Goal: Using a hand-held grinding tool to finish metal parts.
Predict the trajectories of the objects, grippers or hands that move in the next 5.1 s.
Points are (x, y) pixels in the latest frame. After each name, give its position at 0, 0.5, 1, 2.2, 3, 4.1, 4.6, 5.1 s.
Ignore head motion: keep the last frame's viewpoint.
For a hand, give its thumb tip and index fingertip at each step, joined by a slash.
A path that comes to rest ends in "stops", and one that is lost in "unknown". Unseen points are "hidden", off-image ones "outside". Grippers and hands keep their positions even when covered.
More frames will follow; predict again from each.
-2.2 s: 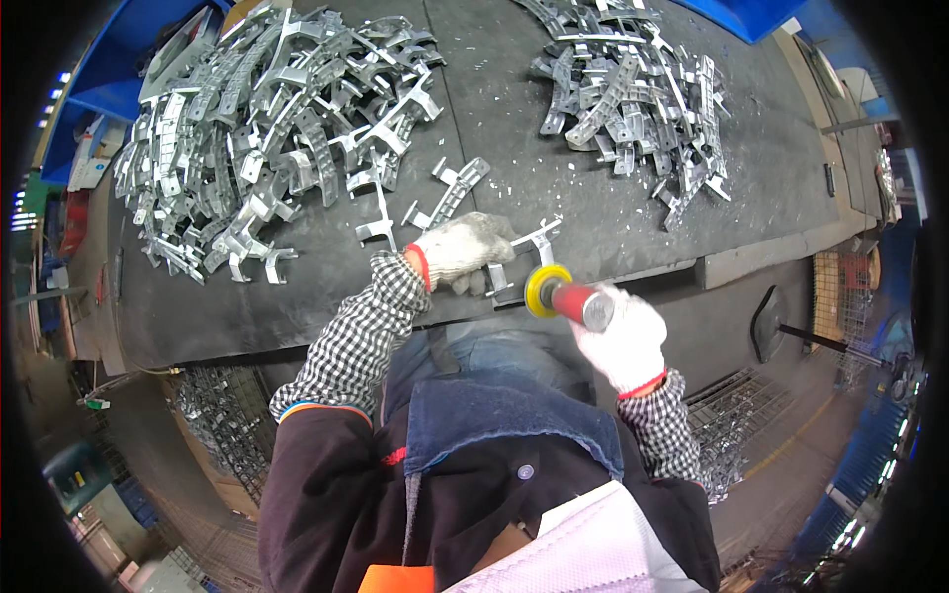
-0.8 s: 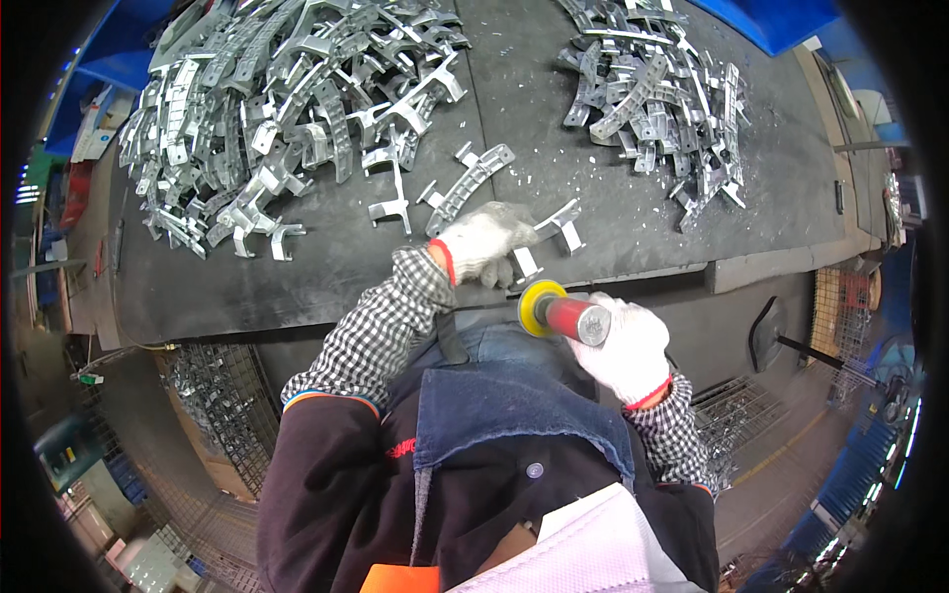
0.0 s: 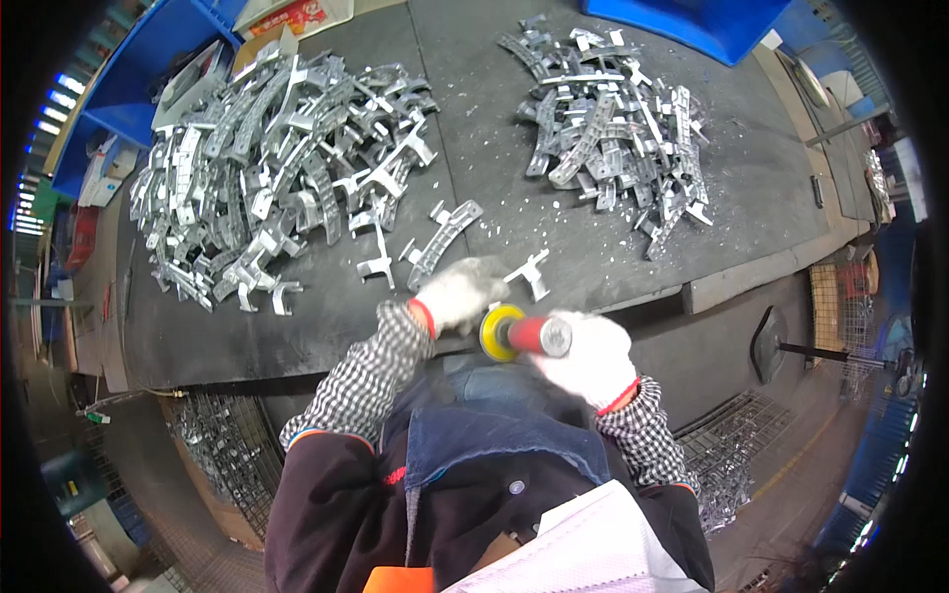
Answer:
red grinder with yellow disc: (525, 334) (564, 328) (582, 332) (581, 342) (536, 336) (561, 349) (577, 334) (594, 329)
curved metal bracket: hidden hidden (555, 182) (521, 284) (521, 284) (485, 238) hidden hidden
curved metal bracket: hidden hidden hidden hidden hidden hidden (583, 120) (525, 285)
left hand: (500, 285)/(499, 277) (563, 80)/(573, 59) (539, 181)/(523, 174) (509, 284)/(496, 309) (512, 283)/(503, 308) (459, 253)/(453, 239) (594, 145)/(593, 111) (526, 302)/(523, 295)
right hand: (534, 359)/(549, 335) (560, 349)/(577, 331) (573, 354)/(586, 332) (583, 361)/(601, 339) (549, 354)/(562, 328) (564, 372)/(578, 351) (570, 353)/(583, 331) (587, 348)/(606, 326)

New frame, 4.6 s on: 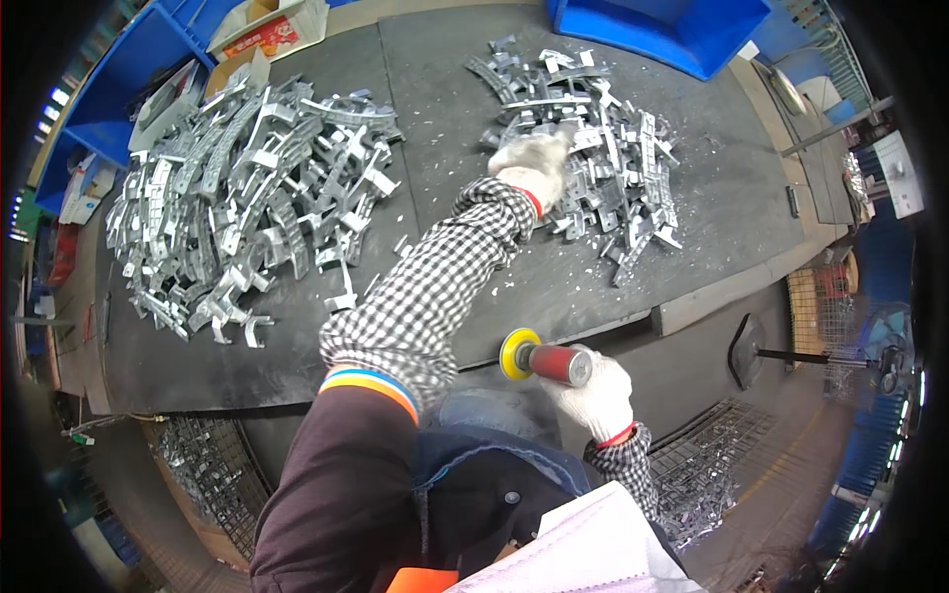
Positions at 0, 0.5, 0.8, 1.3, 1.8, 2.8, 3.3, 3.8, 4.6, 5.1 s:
red grinder with yellow disc: (546, 360) (562, 354) (531, 345) (535, 361) (499, 366) (520, 380) (551, 356) (550, 347) (522, 350) (550, 346)
curved metal bracket: (552, 145) (493, 313) (480, 314) (482, 314) (492, 306) (490, 308) (444, 276) (467, 305) (478, 305) hidden
left hand: (562, 171)/(563, 135) (494, 330)/(492, 322) (483, 327)/(481, 322) (482, 329)/(481, 327) (486, 322)/(487, 315) (481, 324)/(485, 324) (450, 277)/(447, 294) (483, 307)/(473, 311) (476, 321)/(473, 321) (484, 149)/(492, 130)
right hand: (539, 379)/(551, 357) (556, 373)/(575, 352) (533, 364)/(549, 342) (538, 375)/(557, 356) (510, 388)/(522, 364) (523, 399)/(537, 372) (551, 372)/(567, 349) (558, 369)/(573, 350) (530, 368)/(546, 345) (553, 366)/(569, 349)

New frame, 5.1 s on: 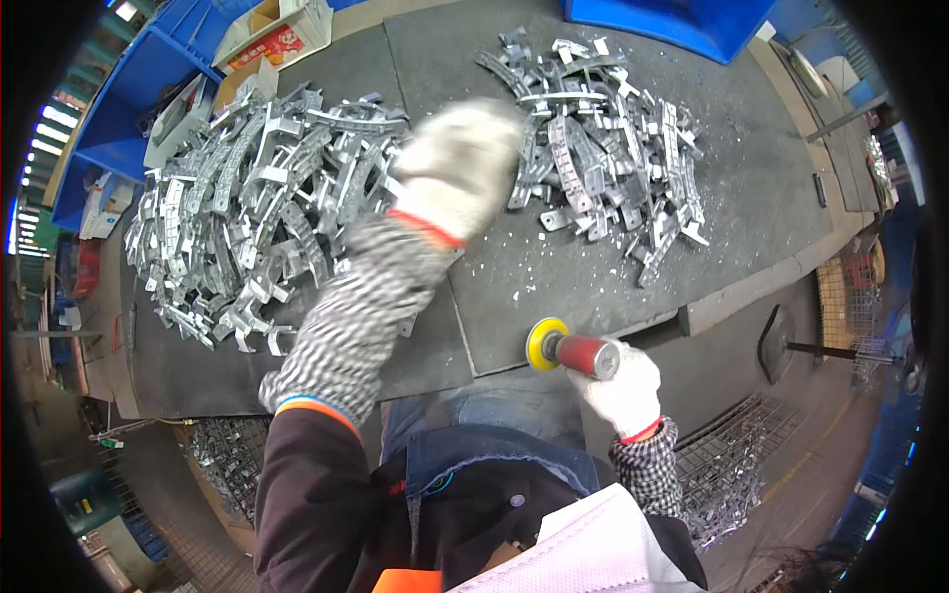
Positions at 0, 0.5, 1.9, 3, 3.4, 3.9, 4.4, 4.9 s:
red grinder with yellow disc: (572, 351) (592, 356) (539, 351) (529, 375) (529, 384) (526, 381) (579, 352) (589, 358)
curved metal bracket: (568, 163) (587, 212) (491, 316) (497, 315) (498, 315) (490, 315) hidden hidden
left hand: (500, 152)/(507, 132) (577, 222)/(584, 229) (474, 332)/(481, 329) (499, 329)/(503, 327) (507, 321)/(502, 322) (502, 315)/(497, 319) (522, 147)/(505, 128) (536, 197)/(521, 173)
right hand: (576, 371)/(592, 355) (579, 374)/(596, 354) (541, 369)/(560, 344) (536, 391)/(548, 370) (532, 401)/(544, 376) (535, 392)/(543, 373) (574, 375)/(587, 355) (577, 374)/(595, 357)

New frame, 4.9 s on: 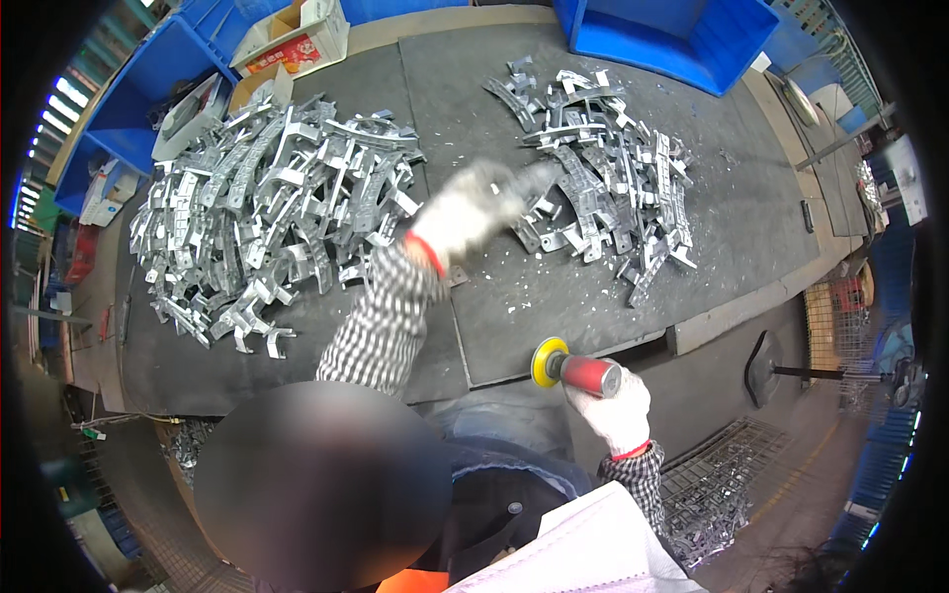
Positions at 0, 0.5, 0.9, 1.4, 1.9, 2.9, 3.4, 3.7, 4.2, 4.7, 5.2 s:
red grinder with yellow disc: (575, 371) (553, 370) (547, 381) (544, 386) (537, 394) (504, 384) (559, 381) (557, 376) (559, 365) (540, 373) (547, 361)
curved metal bracket: (522, 190) (486, 336) (489, 338) (487, 336) (493, 336) (498, 330) (378, 193) hidden hidden hidden hidden
curved metal bracket: hidden (498, 209) (498, 209) (498, 209) (498, 209) (498, 209) (498, 209) (505, 209) (492, 325) stops
left hand: (528, 215)/(513, 193) (484, 343)/(476, 354) (481, 345)/(475, 356) (480, 344)/(477, 355) (488, 340)/(481, 353) (497, 339)/(491, 345) (373, 226)/(362, 203) (503, 186)/(511, 177) (492, 334)/(489, 329) (487, 344)/(484, 347) (489, 341)/(487, 343)
right hand: (565, 386)/(581, 370) (551, 388)/(569, 370) (549, 398)/(566, 376) (549, 403)/(563, 379) (538, 413)/(552, 388) (524, 399)/(531, 383) (552, 403)/(565, 383) (555, 394)/(570, 372) (555, 388)/(573, 365) (541, 392)/(562, 363) (549, 381)/(570, 353)

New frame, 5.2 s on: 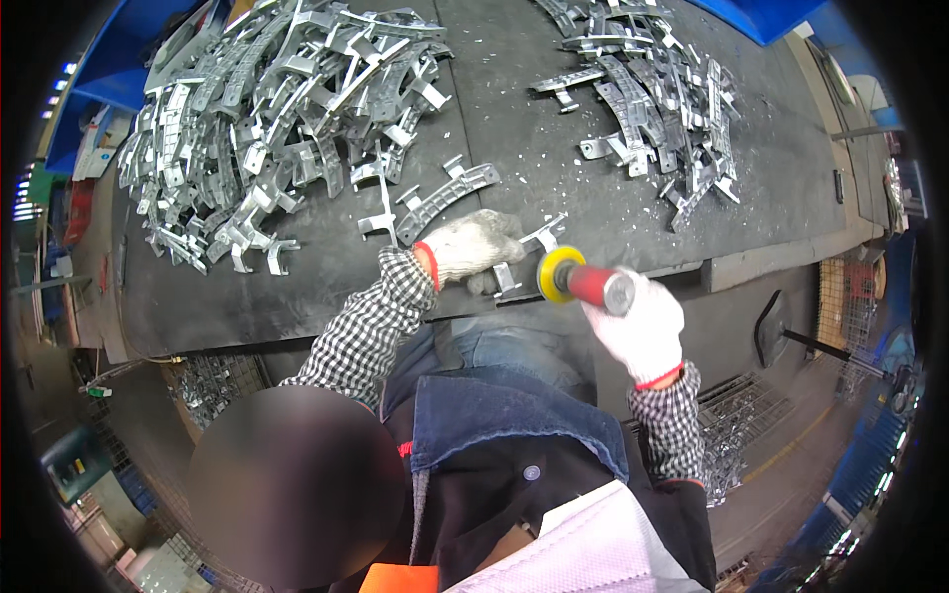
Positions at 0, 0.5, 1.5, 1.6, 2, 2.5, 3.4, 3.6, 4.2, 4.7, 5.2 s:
red grinder with yellow disc: (584, 282) (554, 301) (541, 304) (551, 315) (606, 287) (628, 289) (568, 279) (579, 303) (562, 310) (531, 304) (535, 308)
curved metal bracket: (568, 82) (568, 82) (568, 82) (568, 82) (568, 82) (555, 171) (525, 245) stops
left hand: (522, 254)/(518, 257) (527, 247)/(520, 256) (525, 248)/(519, 240) (521, 249)/(515, 242) (438, 20)/outside (569, 208)/(563, 193) (514, 254)/(511, 265) (513, 260)/(508, 265) (515, 250)/(508, 266) (521, 251)/(512, 263) (516, 245)/(511, 256)
right hand: (586, 304)/(609, 276) (560, 321)/(576, 294) (557, 329)/(568, 301) (561, 336)/(570, 307) (601, 311)/(617, 292) (611, 309)/(633, 293) (571, 300)/(593, 275) (580, 320)/(600, 295) (568, 331)/(581, 309) (551, 330)/(560, 298) (554, 333)/(565, 302)

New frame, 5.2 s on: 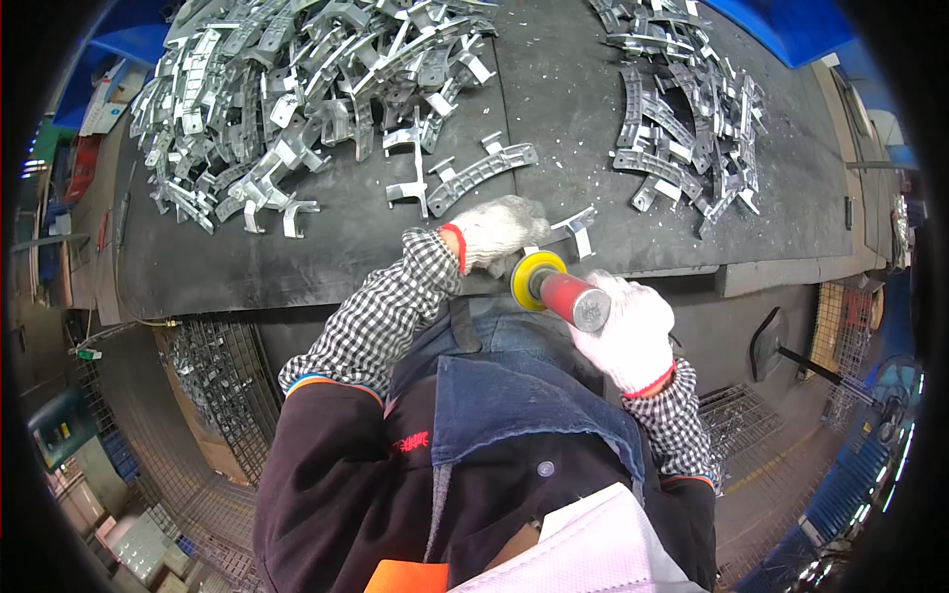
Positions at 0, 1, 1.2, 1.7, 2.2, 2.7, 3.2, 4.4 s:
red grinder with yellow disc: (560, 292) (587, 288) (605, 286) (618, 293) (608, 280) (584, 269) (564, 287) (580, 306)
curved metal bracket: (660, 168) (660, 168) (660, 168) (661, 168) (542, 220) stops
left hand: (546, 228)/(537, 239) (506, 164)/(515, 142) (507, 117)/(526, 102) (655, 166)/(663, 154) (539, 229)/(538, 218) (531, 232)/(528, 230) (531, 227)/(529, 226) (536, 227)/(535, 224)
right hand: (577, 319)/(592, 289) (589, 310)/(605, 287) (603, 309)/(620, 288) (612, 316)/(625, 293) (604, 300)/(627, 272) (590, 290)/(616, 266) (575, 309)/(593, 284) (584, 327)/(603, 296)

